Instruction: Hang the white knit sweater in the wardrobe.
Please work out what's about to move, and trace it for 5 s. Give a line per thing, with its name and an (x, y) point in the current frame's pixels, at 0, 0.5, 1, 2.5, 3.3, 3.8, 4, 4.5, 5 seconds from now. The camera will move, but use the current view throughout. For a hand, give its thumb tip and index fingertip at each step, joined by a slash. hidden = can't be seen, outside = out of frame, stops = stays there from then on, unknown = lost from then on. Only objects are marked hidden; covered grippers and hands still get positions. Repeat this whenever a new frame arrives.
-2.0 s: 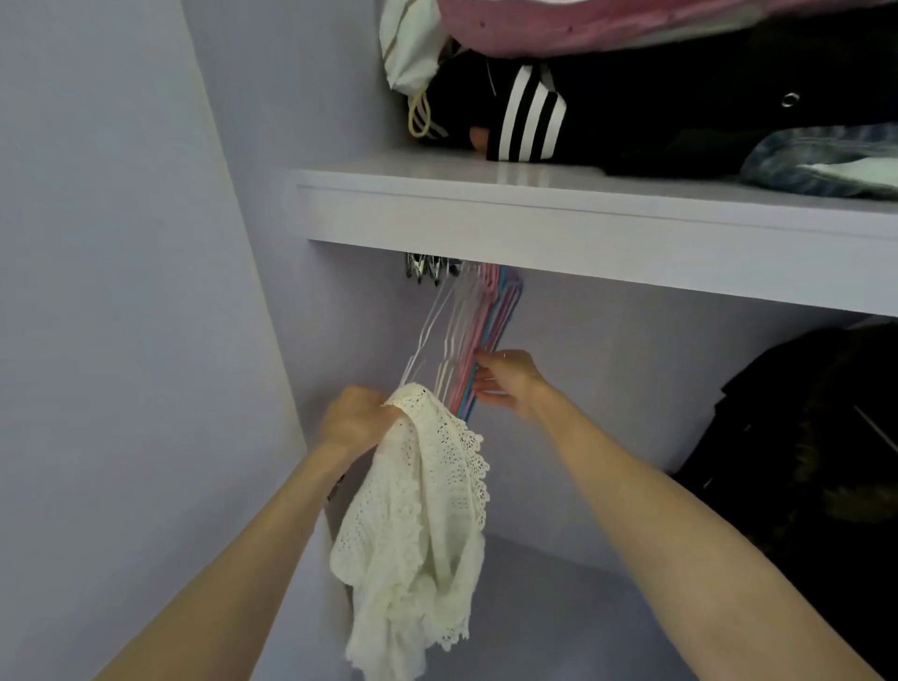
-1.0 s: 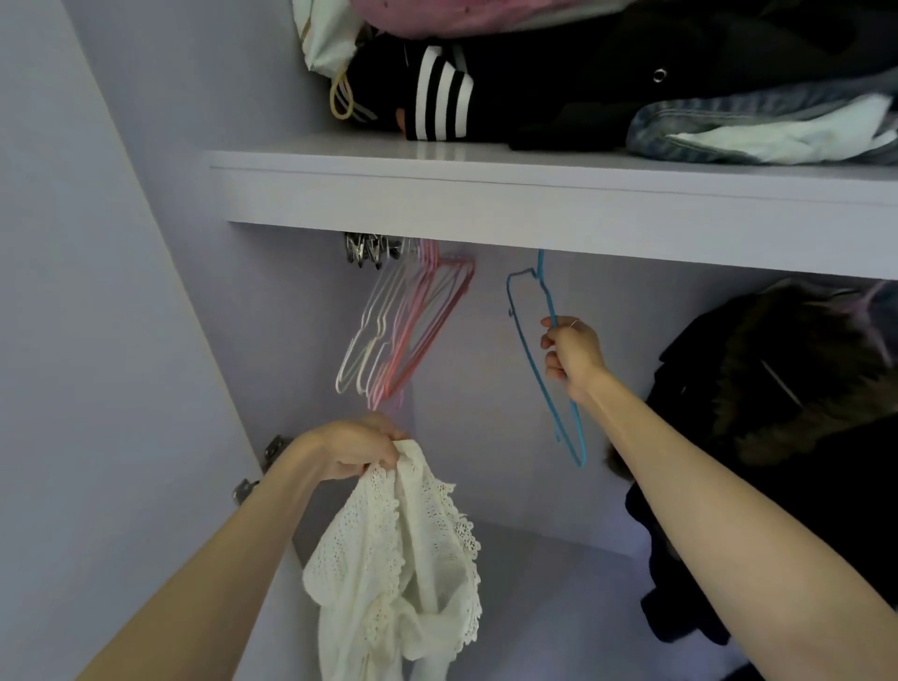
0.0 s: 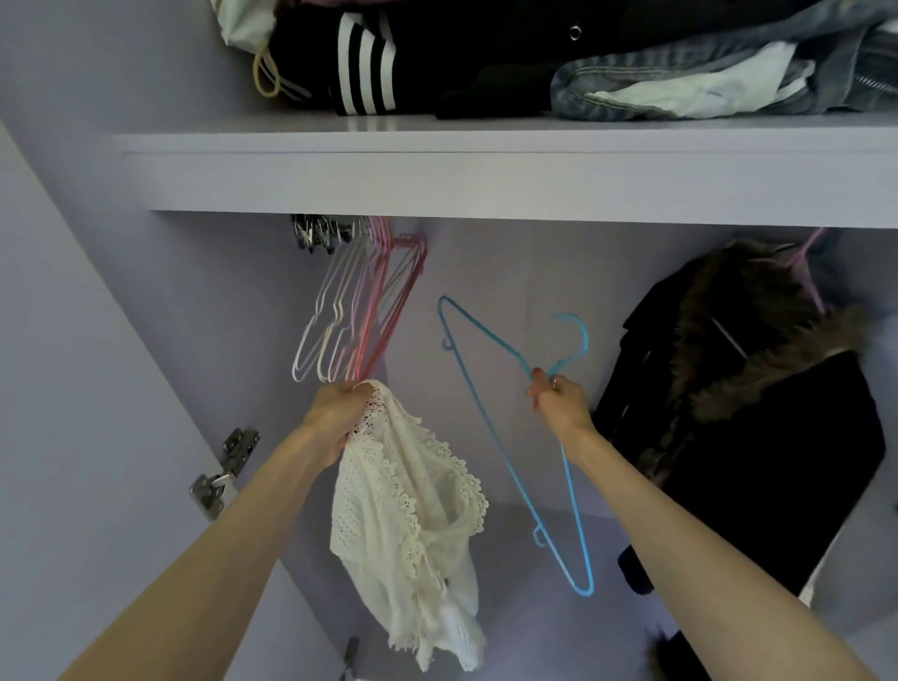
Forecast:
white knit sweater: (407, 520) (367, 542) (400, 516) (382, 538) (417, 531) (471, 503) (495, 502) (492, 497) (500, 479)
blue hanger: (522, 421) (557, 449) (498, 424) (423, 350) (400, 418) (445, 411) (472, 412) (483, 397) (507, 350)
left hand: (368, 394)/(382, 396) (359, 408)/(364, 416) (426, 386)/(439, 377) (386, 311)/(374, 364) (359, 380)/(368, 401) (419, 370)/(422, 381) (454, 369)/(455, 380) (470, 354)/(471, 371) (435, 388)/(375, 354)
right hand: (537, 371)/(529, 395) (581, 392)/(567, 418) (495, 378)/(504, 411) (399, 464)/(408, 450) (549, 426)/(536, 423) (626, 388)/(617, 387) (622, 380)/(615, 376) (557, 389)/(553, 369) (580, 335)/(579, 338)

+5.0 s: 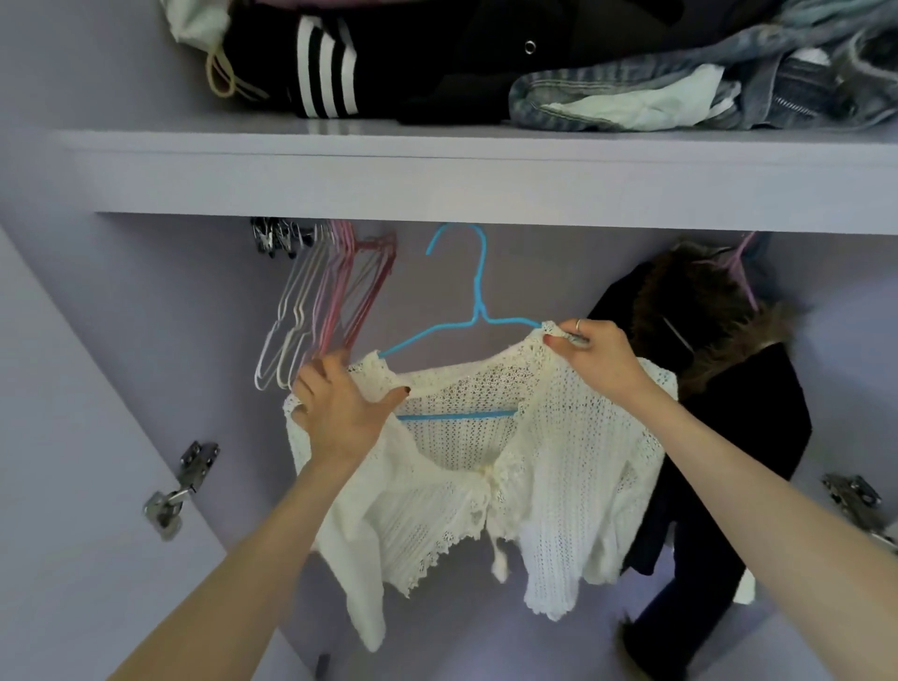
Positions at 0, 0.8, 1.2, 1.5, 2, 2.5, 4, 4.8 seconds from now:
white knit sweater: (470, 477) (462, 495) (443, 505) (456, 511) (499, 477) (469, 544) (674, 596) (701, 439)
blue hanger: (474, 351) (453, 385) (442, 402) (457, 403) (509, 358) (524, 416) (669, 410) (715, 295)
left hand: (404, 391)/(342, 359) (368, 389)/(380, 394) (412, 382)/(422, 382) (415, 385)/(425, 384) (353, 421)/(272, 419) (246, 407)/(255, 402) (487, 354)/(517, 281) (553, 289)/(605, 181)
right hand: (543, 335)/(542, 338) (522, 360)/(518, 353) (520, 382)/(515, 376) (540, 391)/(547, 393) (596, 351)/(603, 353) (608, 391)/(669, 424) (767, 418)/(788, 454) (751, 327)/(741, 326)

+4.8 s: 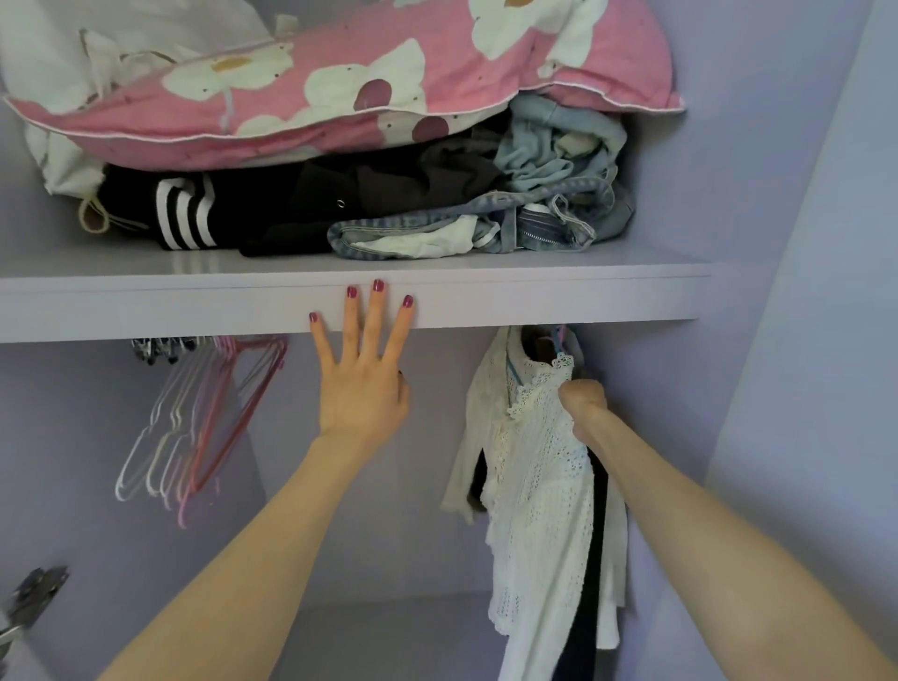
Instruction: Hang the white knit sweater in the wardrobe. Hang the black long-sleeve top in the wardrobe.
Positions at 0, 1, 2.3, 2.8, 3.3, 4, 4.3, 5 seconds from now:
blue hanger: (519, 369) (535, 358) stops
left hand: (388, 376)/(403, 295) outside/(534, 667) outside outside outside outside unknown
right hand: (565, 391)/(564, 390) outside outside outside outside unknown

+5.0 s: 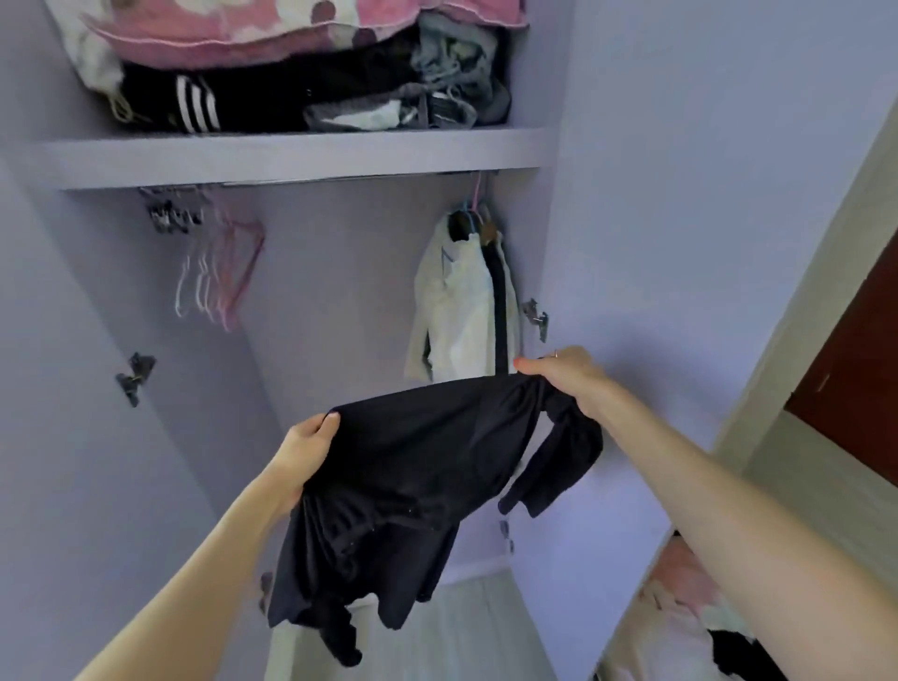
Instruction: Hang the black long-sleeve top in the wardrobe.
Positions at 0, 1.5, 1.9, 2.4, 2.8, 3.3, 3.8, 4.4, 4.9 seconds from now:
black long-sleeve top: (414, 484) (303, 357) (277, 364) (271, 375) (212, 383) (217, 391) (280, 375) (285, 391) (283, 416)
coral pink hanger: (241, 267) (241, 267) (241, 267) (241, 267) (241, 259) (281, 257) (316, 250) (318, 292) (363, 335)
left hand: (340, 415)/(359, 426) (239, 305)/(245, 313) (227, 302)/(228, 304) (185, 330)/(204, 319) (186, 303)/(196, 298) (193, 313)/(188, 317) (237, 311)/(251, 318) (253, 312)/(262, 315) (246, 343)/(254, 353)
right hand: (511, 363)/(533, 376) (277, 267)/(289, 292) (294, 280)/(297, 279) (291, 317)/(285, 317) (230, 276)/(230, 281) (281, 248)/(277, 242) (307, 243)/(297, 234) (324, 269)/(321, 276) (356, 294)/(353, 313)

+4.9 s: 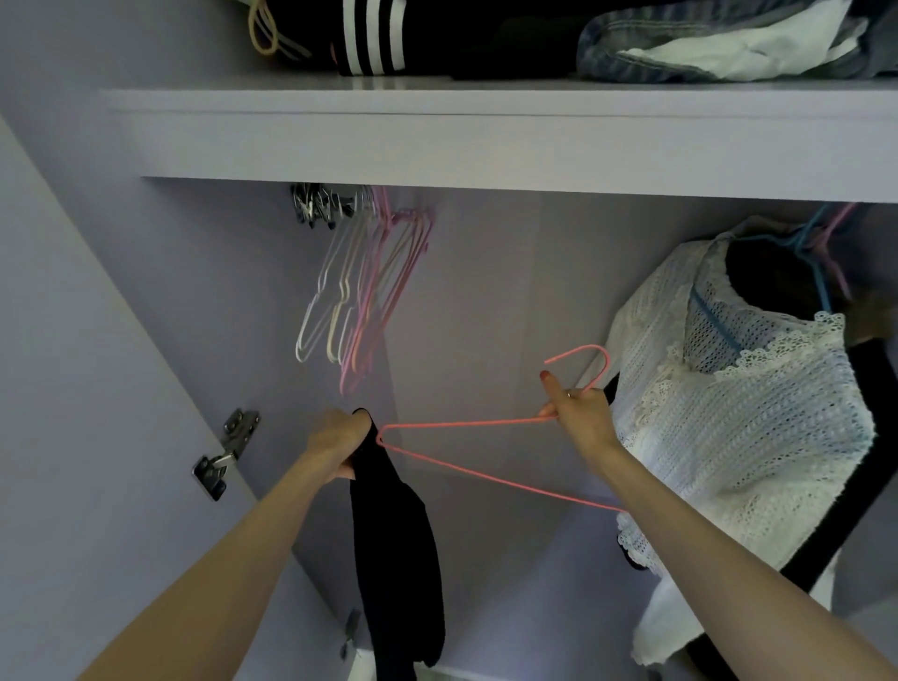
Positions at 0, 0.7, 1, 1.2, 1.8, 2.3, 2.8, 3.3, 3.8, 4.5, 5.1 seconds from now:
black long-sleeve top: (396, 555) (416, 514) (426, 527) (432, 519) (424, 532) (431, 521) (470, 512) (471, 517) (510, 487) (525, 502) (685, 445)
coral pink hanger: (540, 442) (497, 431) (484, 381) (479, 352) (422, 362) (435, 416) (467, 403) (479, 389) (494, 378) (552, 365) (773, 278)
left hand: (364, 423)/(372, 438) (464, 407)/(466, 400) (431, 377)/(440, 384) (439, 357)/(442, 371) (384, 332)/(373, 382) (423, 403)/(419, 421) (460, 383)/(458, 391) (464, 368)/(442, 369) (456, 372)/(441, 330) (472, 364)/(481, 344) (581, 256)/(649, 155)
right hand: (542, 372)/(534, 409) (501, 340)/(500, 387) (513, 350)/(516, 371) (466, 441)/(476, 455) (495, 486)/(508, 477) (545, 436)/(541, 427) (509, 404)/(505, 355) (555, 373)/(562, 367) (573, 364)/(593, 366) (667, 384)/(671, 387) (842, 346)/(839, 356)

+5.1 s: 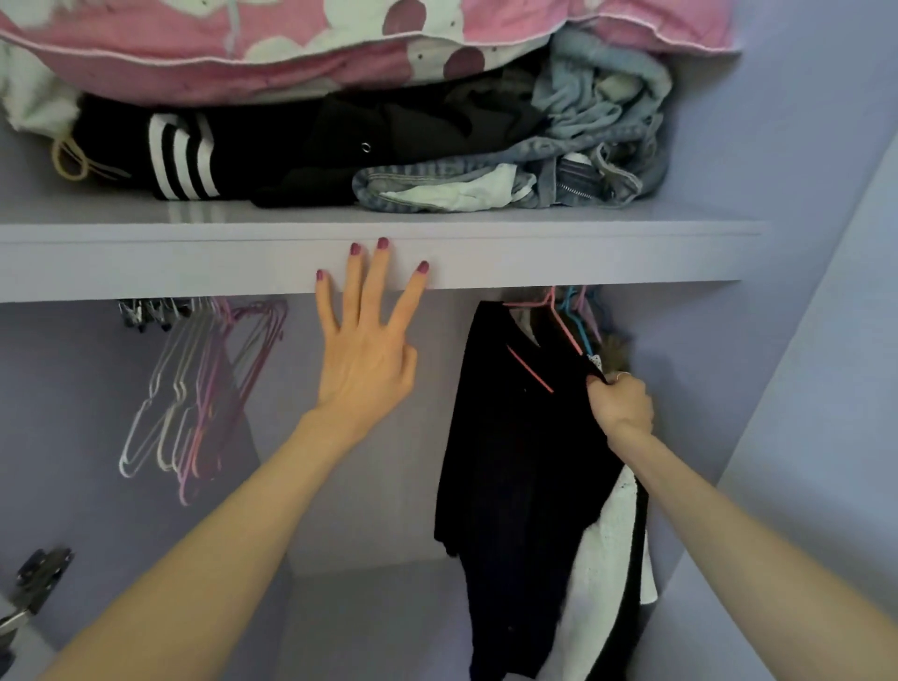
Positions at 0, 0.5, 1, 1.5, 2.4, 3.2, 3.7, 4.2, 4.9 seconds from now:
black long-sleeve top: (519, 477) (531, 450) (533, 461) stops
left hand: (386, 336)/(415, 262) (380, 338)/(414, 260) (408, 398)/(424, 318) outside outside outside outside outside outside
right hand: (593, 377)/(597, 385) (588, 364)/(598, 368) (584, 406)/(599, 389) outside outside outside outside outside outside

